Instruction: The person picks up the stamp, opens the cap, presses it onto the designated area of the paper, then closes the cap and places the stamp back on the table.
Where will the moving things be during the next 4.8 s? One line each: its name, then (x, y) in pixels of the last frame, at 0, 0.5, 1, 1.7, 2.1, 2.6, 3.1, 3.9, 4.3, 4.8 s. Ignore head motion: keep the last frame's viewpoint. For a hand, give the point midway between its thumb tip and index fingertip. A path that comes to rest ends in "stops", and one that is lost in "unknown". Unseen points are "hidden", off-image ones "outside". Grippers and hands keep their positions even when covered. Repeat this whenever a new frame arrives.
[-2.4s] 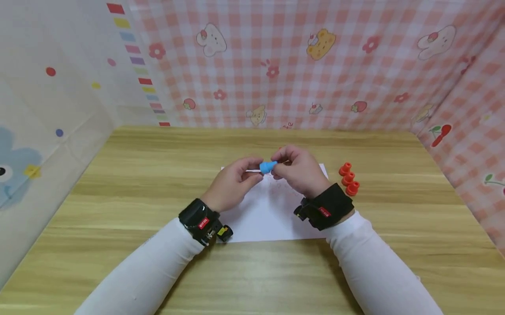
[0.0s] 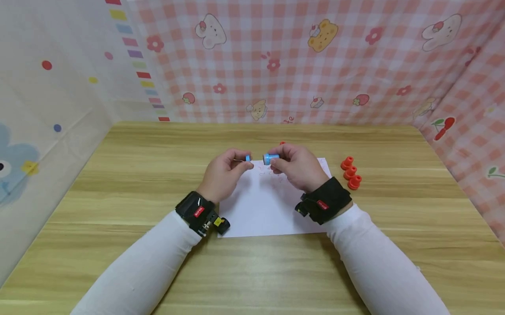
blue stamp: (270, 159) (274, 159) (271, 168) (266, 173) (264, 175) stops
right hand: (267, 159) (272, 155) (267, 163) (261, 170) (259, 171) stops

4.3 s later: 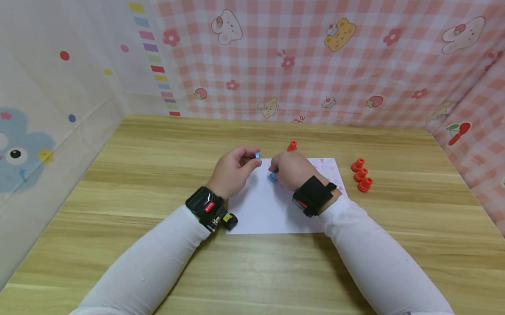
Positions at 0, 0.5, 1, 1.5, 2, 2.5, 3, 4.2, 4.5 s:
blue stamp: (273, 176) (273, 176) (285, 163) (278, 163) (275, 164) (275, 167) (272, 167) (283, 162) (318, 156)
blue stamp cap: (257, 156) (257, 156) (258, 158) (266, 163) (267, 164) (267, 166) (265, 166) (278, 163) (315, 158)
right hand: (269, 173) (270, 173) (281, 161) (280, 163) (277, 165) (274, 167) (272, 168) (282, 159) (311, 153)

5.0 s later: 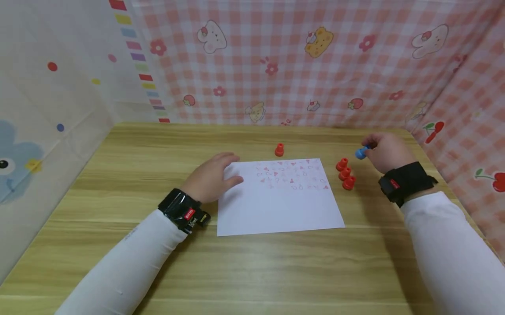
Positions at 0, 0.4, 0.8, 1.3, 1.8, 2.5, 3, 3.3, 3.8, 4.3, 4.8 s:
red stamp: (279, 150) (279, 150) (279, 150) (279, 150) (279, 150) (278, 151) (278, 148) (270, 148) (262, 157) (253, 170) (253, 173)
red stamp cap: (279, 154) (279, 154) (279, 154) (279, 154) (279, 154) (278, 154) (275, 151) (268, 149) (258, 158) (247, 171) (246, 173)

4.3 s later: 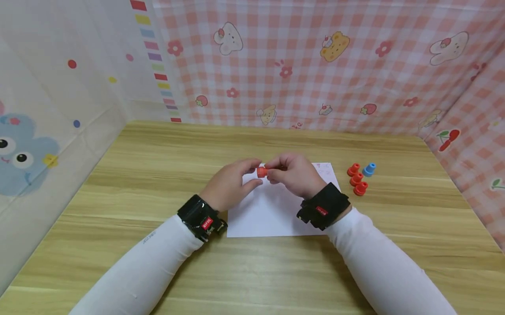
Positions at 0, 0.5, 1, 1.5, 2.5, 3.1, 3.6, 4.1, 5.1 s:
red stamp: (265, 172) (265, 175) (267, 176) (267, 177) (267, 177) (267, 177) (267, 176) (273, 172) (270, 185)
red stamp cap: (260, 172) (258, 175) (260, 176) (260, 177) (260, 178) (260, 178) (260, 177) (252, 168) (250, 167)
right hand: (264, 171) (262, 176) (262, 177) (263, 178) (263, 179) (264, 179) (264, 178) (271, 171) (267, 181)

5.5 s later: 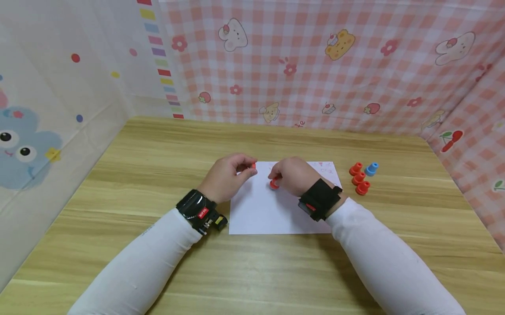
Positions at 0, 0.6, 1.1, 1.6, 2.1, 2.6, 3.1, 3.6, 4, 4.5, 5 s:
red stamp: (275, 183) (275, 184) (274, 184) (273, 185) (274, 185) (279, 168) (272, 174) (271, 176) (271, 176) (273, 173) (352, 154)
red stamp cap: (253, 165) (254, 166) (254, 167) (254, 167) (254, 167) (259, 169) (263, 173) (264, 176) (265, 176) (267, 174) (347, 157)
left hand: (256, 167) (256, 168) (256, 168) (256, 168) (256, 168) (261, 170) (265, 175) (266, 178) (268, 178) (272, 175) (256, 173)
right hand: (270, 179) (270, 180) (270, 181) (271, 181) (271, 181) (277, 168) (273, 175) (269, 178) (271, 176) (276, 172) (347, 150)

